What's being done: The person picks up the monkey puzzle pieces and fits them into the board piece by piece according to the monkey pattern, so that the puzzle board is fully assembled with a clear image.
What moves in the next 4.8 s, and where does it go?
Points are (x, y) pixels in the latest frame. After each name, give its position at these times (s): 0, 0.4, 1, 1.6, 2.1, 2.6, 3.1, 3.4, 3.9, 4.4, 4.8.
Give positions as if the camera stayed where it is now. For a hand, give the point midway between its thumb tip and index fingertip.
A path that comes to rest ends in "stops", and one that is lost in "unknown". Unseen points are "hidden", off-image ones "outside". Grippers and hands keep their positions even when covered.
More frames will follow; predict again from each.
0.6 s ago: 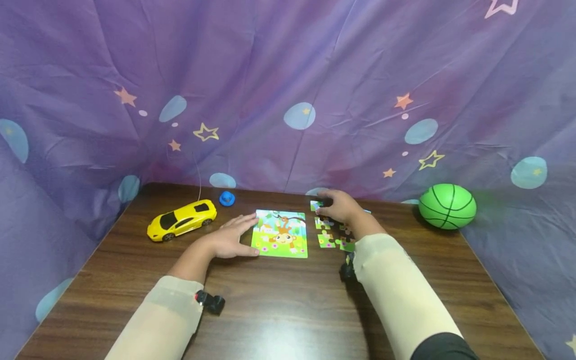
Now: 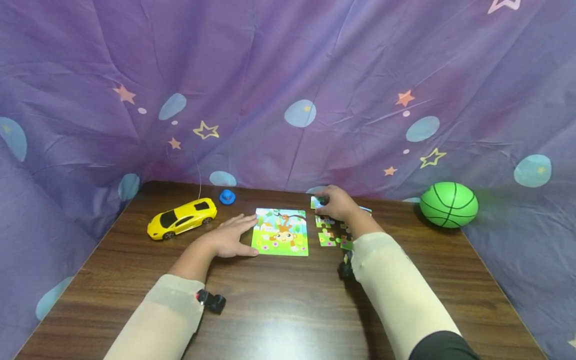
pale blue and green corner puzzle piece: (317, 202) (316, 203) (294, 205) (272, 215) (267, 215) stops
right hand: (322, 202) (321, 202) (300, 204) (280, 214) (276, 215) (275, 217) (275, 216) (292, 201) (332, 197) (351, 201) (351, 204)

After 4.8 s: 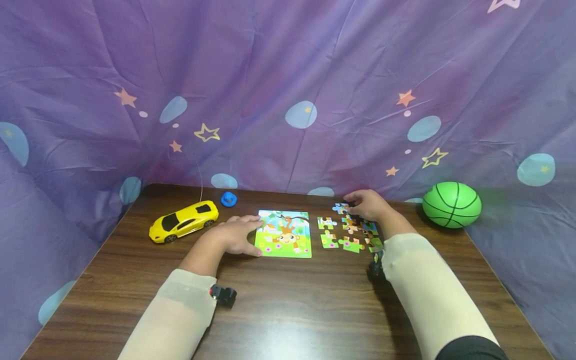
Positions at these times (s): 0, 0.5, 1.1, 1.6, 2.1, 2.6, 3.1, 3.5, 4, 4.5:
blue edge puzzle piece with branch: (342, 208) (342, 206) (340, 204) (318, 205) (296, 214) (286, 216) stops
right hand: (353, 205) (351, 205) (349, 201) (328, 201) (307, 210) (296, 212) (292, 217) (292, 219) stops

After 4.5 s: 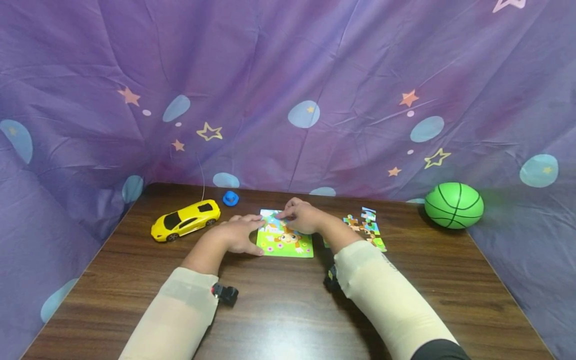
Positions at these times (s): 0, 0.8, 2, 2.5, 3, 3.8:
right hand: (289, 221) (291, 220) (370, 204) stops

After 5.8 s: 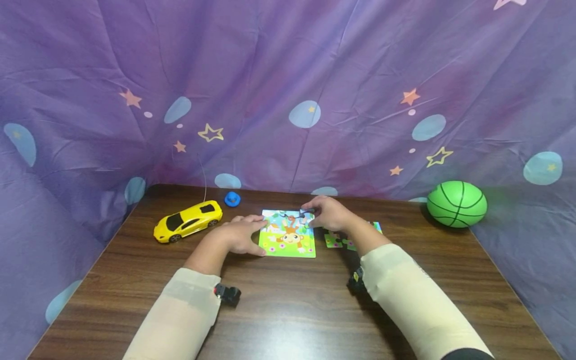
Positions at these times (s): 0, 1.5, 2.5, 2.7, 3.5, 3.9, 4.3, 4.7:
right hand: (314, 216) (308, 219) (313, 215) (320, 210) (339, 213) (338, 217) stops

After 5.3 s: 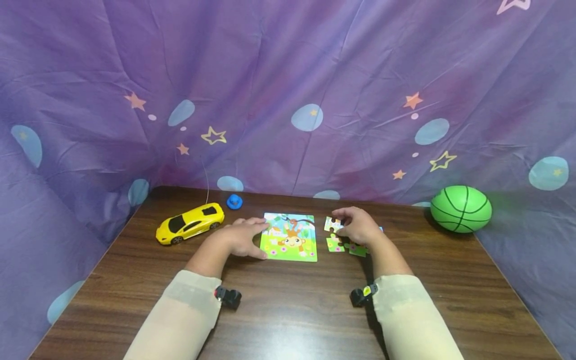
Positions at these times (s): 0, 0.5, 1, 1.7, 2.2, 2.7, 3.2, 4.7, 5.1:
green and white edge puzzle piece: (333, 224) (334, 221) (311, 216) (277, 227) (274, 229) stops
right hand: (341, 222) (340, 218) (318, 214) (288, 228) (285, 234) (282, 234) (281, 235) (292, 228) (320, 213)

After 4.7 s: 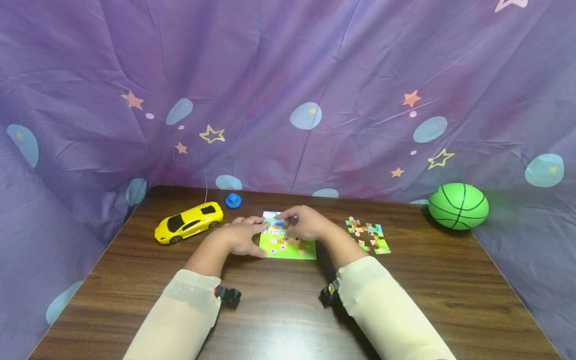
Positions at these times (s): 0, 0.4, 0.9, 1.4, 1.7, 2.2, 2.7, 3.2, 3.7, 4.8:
orange monkey puzzle piece: (355, 226) (355, 226) (355, 226) (355, 226) (354, 225) (352, 220) (336, 219) (310, 223) (299, 226) (289, 231)
right hand: (291, 227) (319, 212) (355, 211) (361, 219) (358, 223) (356, 219) (341, 213) (318, 221) (308, 222) (297, 228)

